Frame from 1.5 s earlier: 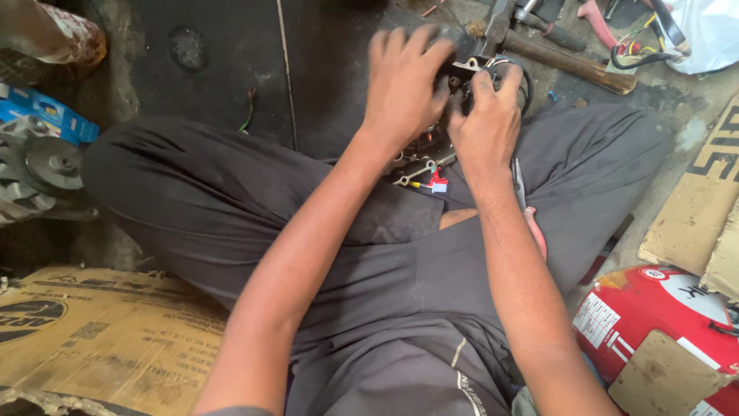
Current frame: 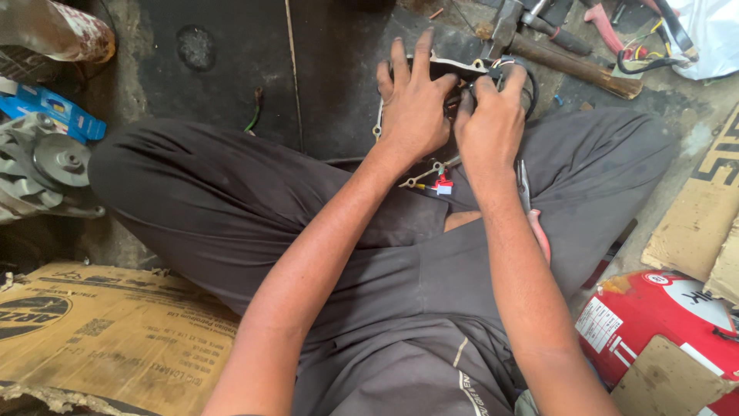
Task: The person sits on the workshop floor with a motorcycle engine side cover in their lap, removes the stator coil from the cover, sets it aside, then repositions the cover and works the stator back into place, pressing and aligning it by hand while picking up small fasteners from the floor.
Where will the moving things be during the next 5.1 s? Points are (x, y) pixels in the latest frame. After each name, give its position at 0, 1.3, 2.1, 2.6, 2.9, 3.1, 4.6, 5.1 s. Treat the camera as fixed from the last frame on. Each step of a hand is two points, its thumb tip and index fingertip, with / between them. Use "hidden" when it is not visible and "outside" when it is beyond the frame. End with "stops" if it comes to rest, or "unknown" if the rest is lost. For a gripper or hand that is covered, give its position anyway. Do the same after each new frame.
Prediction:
engine side cover with stator: (434, 118) (434, 119) (428, 111) (417, 106) (409, 102) (418, 107) (423, 101) (423, 101)
black smartphone: (608, 257) (608, 257) (608, 257) (608, 257) (608, 257) (597, 239) outside outside
left hand: (442, 110)/(453, 84) (473, 104)/(465, 83) (457, 107)/(455, 83) (455, 99)/(447, 79) (452, 101)/(442, 81) (453, 100)/(448, 78) (460, 95)/(457, 60) (461, 95)/(455, 63)
right hand: (465, 95)/(479, 83) (510, 104)/(485, 84) (497, 129)/(477, 91) (577, 165)/(645, 131) (591, 259)/(605, 250) (560, 246)/(608, 249) outside outside

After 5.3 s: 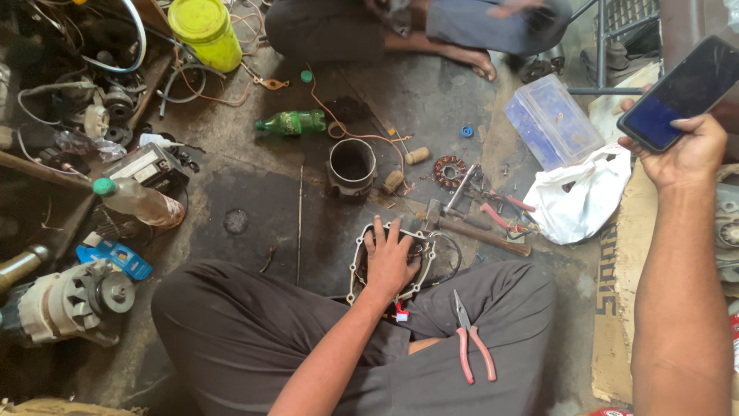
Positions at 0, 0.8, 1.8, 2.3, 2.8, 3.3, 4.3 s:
black smartphone: (681, 95) (672, 85) (630, 55) outside outside hidden hidden
pink-handled needle-nose pliers: (469, 333) (469, 333) (469, 333) (469, 333) (469, 333) (469, 333) outside
left hand: (416, 261)/(409, 240) (416, 261)/(409, 238) (417, 261)/(410, 239) (416, 259)/(410, 239) (415, 260)/(409, 236) (418, 263)/(412, 237) (409, 278)/(411, 247)
right hand: (687, 112)/(648, 88) (695, 94)/(645, 74) (674, 49)/(616, 38) (654, 48)/(606, 60) (577, 85)/(602, 47) (552, 12)/outside outside

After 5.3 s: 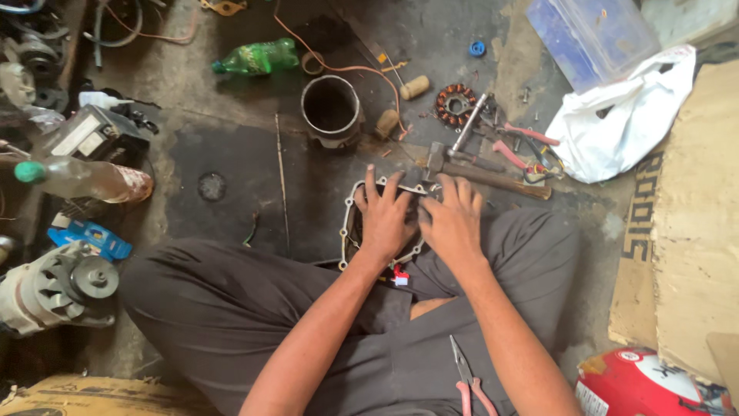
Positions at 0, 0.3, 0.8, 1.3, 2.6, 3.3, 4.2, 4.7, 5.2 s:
engine side cover with stator: (385, 225) (382, 225) (380, 227) (379, 228) (331, 219) (325, 214) (315, 202) (311, 212) (317, 218)
ratchet wrench with extension bar: (465, 132) (465, 132) (465, 132) (465, 132) (509, 105) (526, 109) stops
spare copper stator coil with cable: (456, 105) (456, 105) (456, 105) (456, 105) (504, 90) (525, 85) stops
left hand: (411, 216)/(410, 194) (407, 218)/(406, 200) (405, 220)/(404, 198) (408, 213)/(398, 192) (363, 199)/(341, 185) (358, 194)/(335, 182) (356, 182)/(336, 167) (346, 194)/(323, 181) (351, 199)/(334, 184)
right hand: (421, 213)/(423, 202) (419, 213)/(423, 201) (415, 216)/(420, 206) (484, 183)/(490, 167) (536, 124)/(568, 100) (516, 128)/(544, 100) (370, 303)/(361, 282) (370, 335)/(372, 322) (522, 227)/(519, 206)

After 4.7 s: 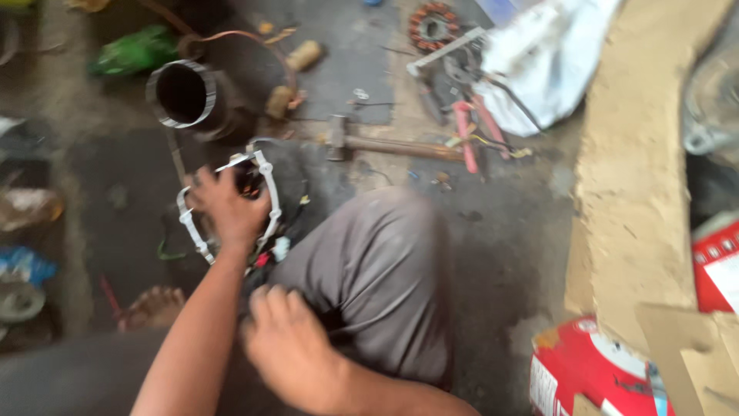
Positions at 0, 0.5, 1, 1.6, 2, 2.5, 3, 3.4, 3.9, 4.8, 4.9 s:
engine side cover with stator: (231, 208) (236, 213) (264, 212) (283, 209) (288, 208) (286, 210) (278, 211) (281, 211) stops
small metal retaining clip: (442, 180) (490, 179) (525, 178) (300, 193) (292, 194) (300, 195) (271, 198) (270, 195) (287, 189) (272, 198) (264, 197)
left hand: (268, 183)/(240, 173) (271, 188)/(249, 175) (275, 200)/(262, 182) (272, 180)/(267, 172) (279, 173)/(283, 169) (279, 170)/(280, 165) (274, 167)/(262, 154) (269, 168)/(267, 153) (278, 177)/(284, 168) (292, 174)/(289, 166) (289, 171)/(291, 166)
right hand: (257, 337)/(262, 322) (462, 193)/(456, 170) (529, 161)/(541, 156) (311, 192)/(307, 178) (306, 207)/(302, 180) (311, 195)/(310, 181) (289, 196)/(284, 184) (290, 194)/(278, 179) (303, 191)/(295, 177) (293, 200)/(283, 188) (286, 199)/(275, 190)

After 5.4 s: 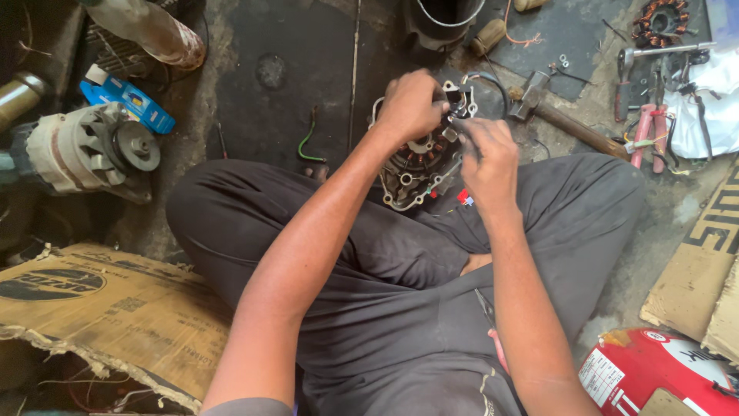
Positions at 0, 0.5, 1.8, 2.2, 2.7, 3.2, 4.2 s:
engine side cover with stator: (420, 146) (421, 144) (430, 146) (430, 148) (432, 155) (429, 161) (432, 169)
left hand: (447, 107)/(439, 103) (446, 100)/(440, 99) (425, 98)/(436, 64) (424, 93)/(438, 85) (421, 108)/(426, 90) (424, 116)/(433, 92) (428, 125)/(435, 112)
right hand: (469, 141)/(463, 120) (464, 144)/(461, 135) (448, 110)/(458, 105) (452, 111)/(458, 101) (453, 120)/(475, 84) (448, 125)/(451, 122) (470, 126)/(465, 68)

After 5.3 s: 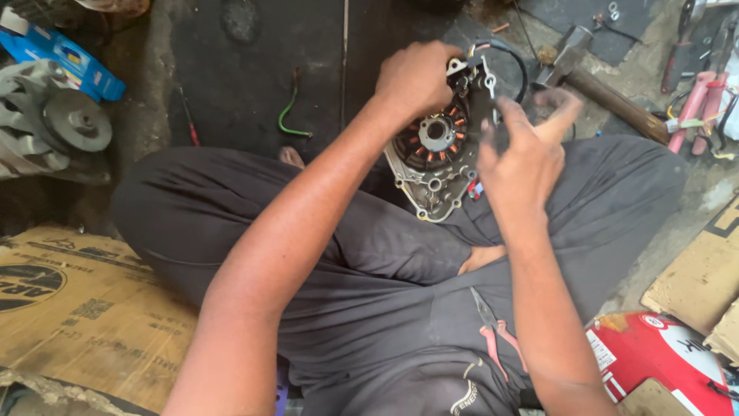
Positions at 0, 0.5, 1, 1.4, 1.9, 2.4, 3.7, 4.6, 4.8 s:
engine side cover with stator: (439, 136) (439, 138) (438, 137) (436, 135) (427, 129) (424, 112) (434, 112) (434, 107) (435, 106)
left hand: (439, 88)/(461, 58) (441, 87)/(463, 57) (441, 86)/(463, 54) (435, 82)/(463, 53) (433, 74)/(448, 50) (423, 58)/(442, 22) (419, 60)/(412, 51) stops
right hand: (493, 127)/(500, 105) (470, 105)/(476, 79) (470, 95)/(470, 86) (482, 99)/(469, 79) (497, 98)/(517, 75) (453, 66)/(456, 66) (558, 265)/(558, 223) (680, 175)/(696, 159) (660, 192)/(673, 177)

